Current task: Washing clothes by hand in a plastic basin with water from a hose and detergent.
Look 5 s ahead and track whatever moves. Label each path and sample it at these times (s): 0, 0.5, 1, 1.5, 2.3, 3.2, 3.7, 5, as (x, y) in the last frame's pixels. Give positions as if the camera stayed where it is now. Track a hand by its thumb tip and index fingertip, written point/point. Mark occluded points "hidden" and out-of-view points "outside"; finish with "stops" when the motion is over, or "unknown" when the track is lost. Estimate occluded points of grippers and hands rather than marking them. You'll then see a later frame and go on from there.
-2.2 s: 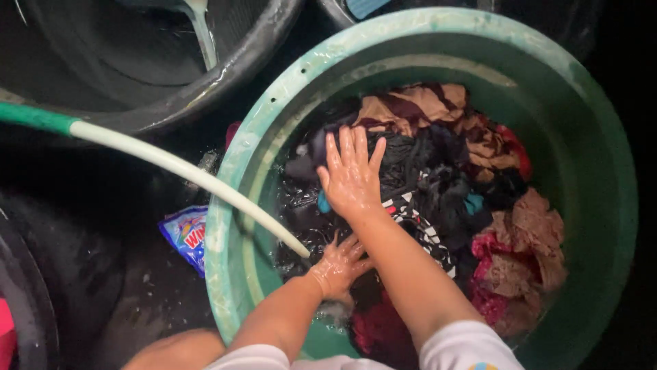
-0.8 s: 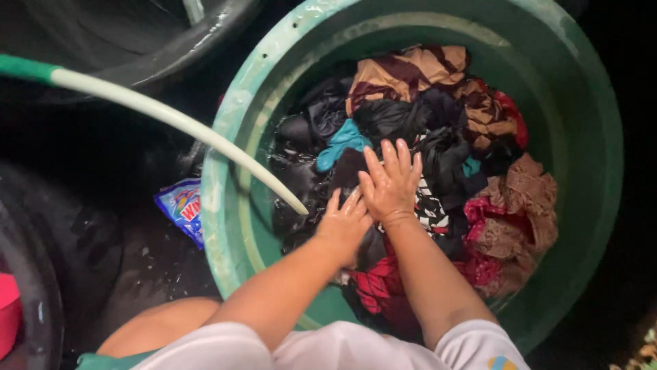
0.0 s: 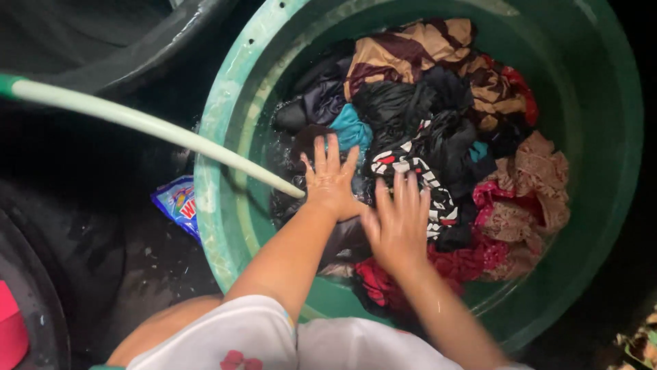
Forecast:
green and white hose: (149, 124) (149, 124) (149, 124) (149, 124) (149, 124) (199, 171) (215, 58) (69, 289)
black, white and red patterned garment: (426, 185) (426, 185) (426, 185) (426, 185) (426, 185) (426, 185) (426, 185) (391, 242)
dark grey garment: (328, 200) (316, 204) (318, 201) (313, 200) (299, 231) stops
left hand: (366, 209)/(354, 146) (374, 214)/(354, 159) (328, 220)/(346, 190) (329, 220)/(346, 179) (332, 208)/(325, 174) (421, 161)/(418, 152) (416, 79)/(414, 54) (406, 185)/(379, 175)
right hand: (363, 217)/(378, 185) (359, 231)/(374, 204) (346, 234)/(363, 206) (348, 227)/(365, 199) (303, 214)/(312, 182) (456, 199)/(467, 194) (458, 130)/(487, 107) (385, 278)/(395, 276)

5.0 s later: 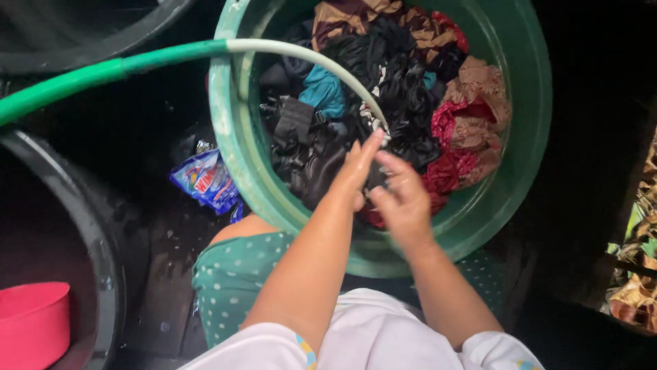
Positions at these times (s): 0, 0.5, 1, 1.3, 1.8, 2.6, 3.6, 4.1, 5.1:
green and white hose: (216, 47) (216, 47) (216, 47) (202, 136) (192, 88) stops
black, white and red patterned garment: (376, 175) (389, 173) (364, 184) (379, 162) (364, 140) (359, 202) (367, 182) (386, 188) (347, 191)
left hand: (377, 136)/(355, 140) (388, 175)/(375, 169) (358, 154)/(364, 155) (396, 172)/(385, 158) (388, 159)/(372, 142) (354, 131)/(361, 153) (375, 145)/(376, 150) (377, 142)/(386, 155) (348, 175)/(342, 135)
right hand: (376, 192)/(383, 187) (384, 139)/(382, 139) (367, 163)/(374, 168) (398, 110)/(393, 107) (381, 89)/(381, 75) (384, 128)/(389, 135) (365, 156)/(376, 137) (386, 138)/(377, 133) (353, 190)/(362, 160)

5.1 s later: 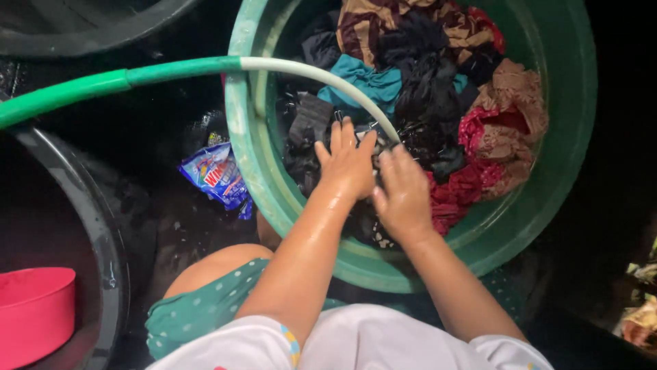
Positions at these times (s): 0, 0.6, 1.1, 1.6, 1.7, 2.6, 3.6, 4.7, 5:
black, white and red patterned garment: (372, 190) (354, 192) (358, 196) (360, 191) (365, 189) (358, 191) (373, 207) (377, 199) (377, 201)
black garment: (426, 108) (426, 108) (426, 108) (426, 108) (426, 108) (426, 108) (426, 108) (457, 116) (459, 117)
red garment: (447, 206) (447, 206) (447, 206) (447, 206) (447, 206) (407, 215) (427, 225) stops
dark grey garment: (310, 144) (342, 137) (340, 142) (335, 151) stops
left hand: (373, 173)/(370, 131) (350, 220)/(350, 149) (352, 221)/(349, 157) (349, 225)/(344, 158) (375, 222)/(350, 152) (334, 195)/(343, 169) (379, 202)/(387, 135) (373, 176)/(377, 150) (374, 174)/(377, 148)
right hand: (377, 189)/(390, 160) (353, 191)/(355, 160) (355, 201)/(364, 168) (366, 229)/(373, 196) (366, 226)/(372, 194) (400, 264)/(400, 261) (375, 171)/(396, 135) (389, 142)/(400, 113) (390, 138)/(401, 110)

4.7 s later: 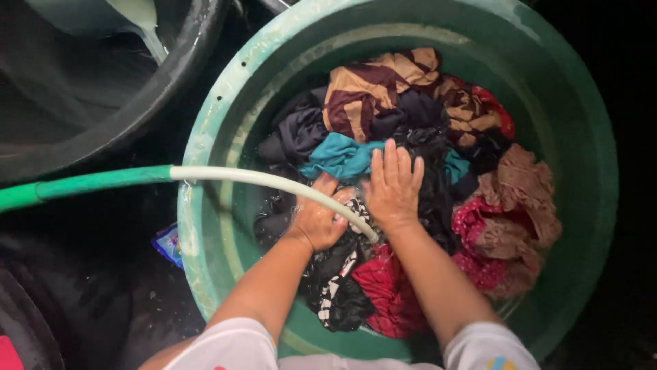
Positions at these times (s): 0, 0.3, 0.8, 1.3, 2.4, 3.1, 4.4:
green and white hose: (190, 173) (190, 173) (190, 173) (205, 165) (206, 178) stops
black, white and red patterned garment: (344, 252) (344, 254) (343, 256) (320, 218) (320, 218) (338, 245) (353, 252)
black garment: (426, 180) (429, 179) (420, 195) (409, 197) (433, 244) (416, 212) (411, 217)
left hand: (345, 220)/(350, 191) (346, 218)/(350, 189) (344, 221)/(349, 192) (377, 262)/(363, 239) (387, 270)/(403, 219) (323, 309)/(343, 245) (350, 270)/(352, 212)
right hand: (365, 182)/(377, 152) (367, 176)/(379, 148) (372, 212)/(383, 180) (359, 182)/(371, 152) (413, 260)/(430, 252) (371, 190)/(375, 170) (409, 225)/(408, 219)

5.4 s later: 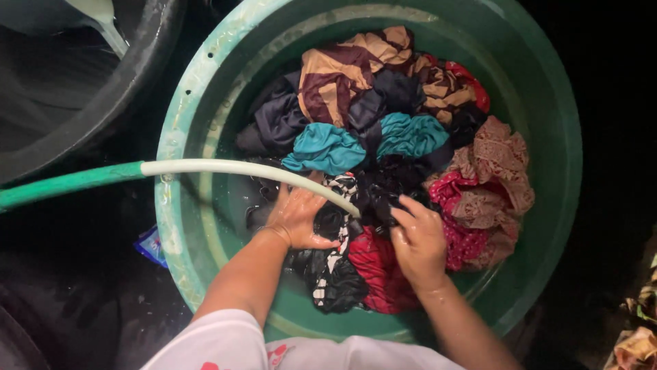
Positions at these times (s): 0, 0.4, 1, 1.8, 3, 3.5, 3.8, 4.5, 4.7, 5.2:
green and white hose: (180, 165) (180, 165) (180, 165) (180, 165) (180, 165) (180, 165) (145, 139) (77, 87) (77, 86) (26, 127)
black, white and red patterned garment: (334, 226) (335, 227) (296, 214) stops
black garment: (390, 190) (396, 190) (378, 201) (385, 184) (390, 168) (392, 148) (395, 150) (365, 178) (379, 176) (373, 180)
left hand: (333, 246)/(330, 187) (336, 246)/(329, 187) (363, 192)/(376, 189) (342, 164)/(351, 189) (380, 149)/(386, 149) (391, 181)/(391, 174) (365, 202)/(346, 228) (309, 117)/(309, 113) (308, 117)/(307, 114) (316, 182)/(304, 173)
right hand: (396, 227)/(393, 210) (361, 193)/(362, 172) (350, 244)/(355, 237) (391, 188)/(396, 196) (381, 181)/(387, 166) (363, 165)/(368, 147) (364, 160)/(369, 144) (360, 214)/(362, 191) (340, 193)/(346, 167) (351, 187)/(357, 171)

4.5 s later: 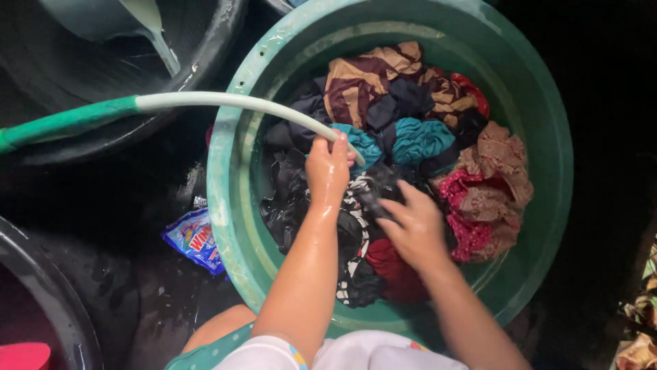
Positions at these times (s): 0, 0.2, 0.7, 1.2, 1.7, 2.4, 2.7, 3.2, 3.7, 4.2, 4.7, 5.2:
green and white hose: (185, 99) (182, 99) (164, 124) (220, 153) (220, 153) (220, 153) (220, 153) (220, 153) (184, 122) (208, 115) stops
black, white and red patterned garment: (352, 226) (352, 226) (352, 226) (354, 238) (360, 236) (355, 237) (364, 238) (357, 234) (352, 237) (347, 259) (352, 263) (352, 263)
black garment: (388, 190) (397, 190) (393, 193) (415, 205) (415, 205) (415, 205) (415, 205) (431, 209) (404, 201) (404, 201) (426, 187) (432, 190)
left hand: (342, 136)/(340, 133) (340, 136)/(337, 134) (346, 193)/(333, 185) (350, 263)/(333, 190) (363, 254)/(331, 189) (355, 261)/(333, 192) (357, 259)/(332, 191) (354, 259)/(327, 192) (354, 261)/(330, 195) (352, 251)/(330, 186) (387, 231)/(375, 161) (382, 217)/(368, 170)
right hand: (383, 222)/(386, 201) (360, 207)/(365, 182) (372, 200)/(377, 186) (354, 241)/(368, 206) (358, 225)/(368, 194) (357, 259)/(366, 232) (393, 206)/(405, 181) (380, 206)/(382, 192) (347, 155)/(345, 140) (341, 182)/(355, 153) (369, 172)/(381, 150) (368, 175)/(376, 154)

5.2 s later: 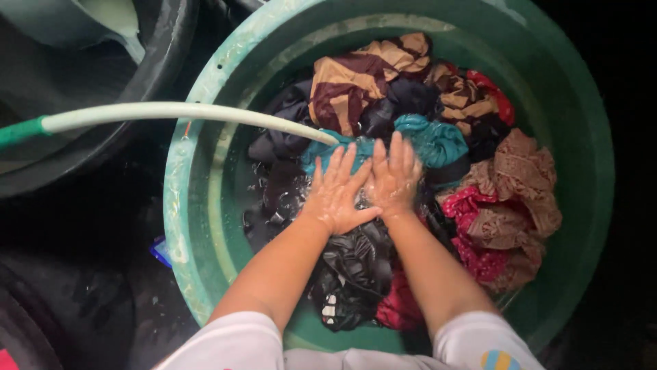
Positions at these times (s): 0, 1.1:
left hand: (379, 214)/(368, 159) (355, 266)/(367, 215)
right hand: (369, 164)/(380, 141) (370, 196)/(378, 184)

